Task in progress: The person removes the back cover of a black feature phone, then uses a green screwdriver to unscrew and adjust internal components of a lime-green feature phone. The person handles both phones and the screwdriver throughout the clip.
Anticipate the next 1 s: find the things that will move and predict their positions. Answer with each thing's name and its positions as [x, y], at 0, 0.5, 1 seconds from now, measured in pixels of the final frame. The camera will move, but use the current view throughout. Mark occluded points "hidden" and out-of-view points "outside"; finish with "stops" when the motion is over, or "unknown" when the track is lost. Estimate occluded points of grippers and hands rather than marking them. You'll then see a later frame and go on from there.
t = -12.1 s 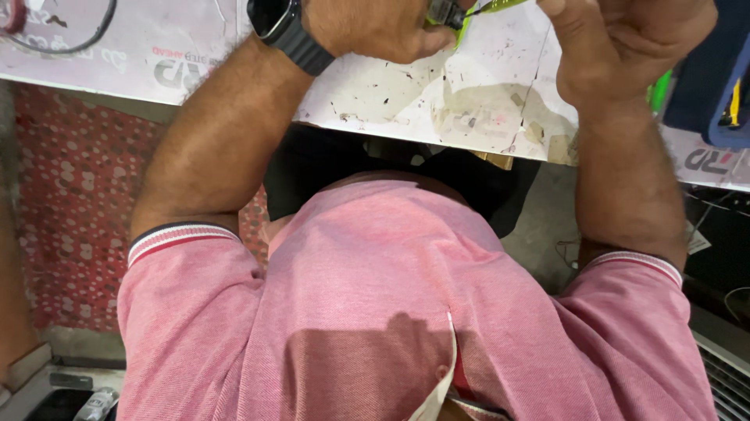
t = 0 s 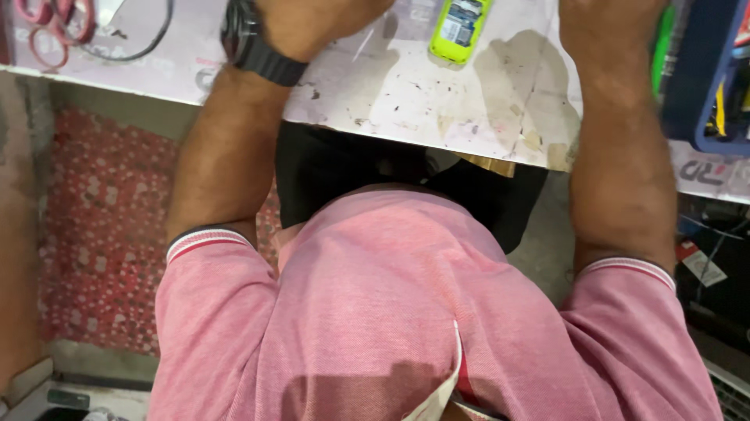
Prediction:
lime-green feature phone: [459, 26] [470, 2] outside

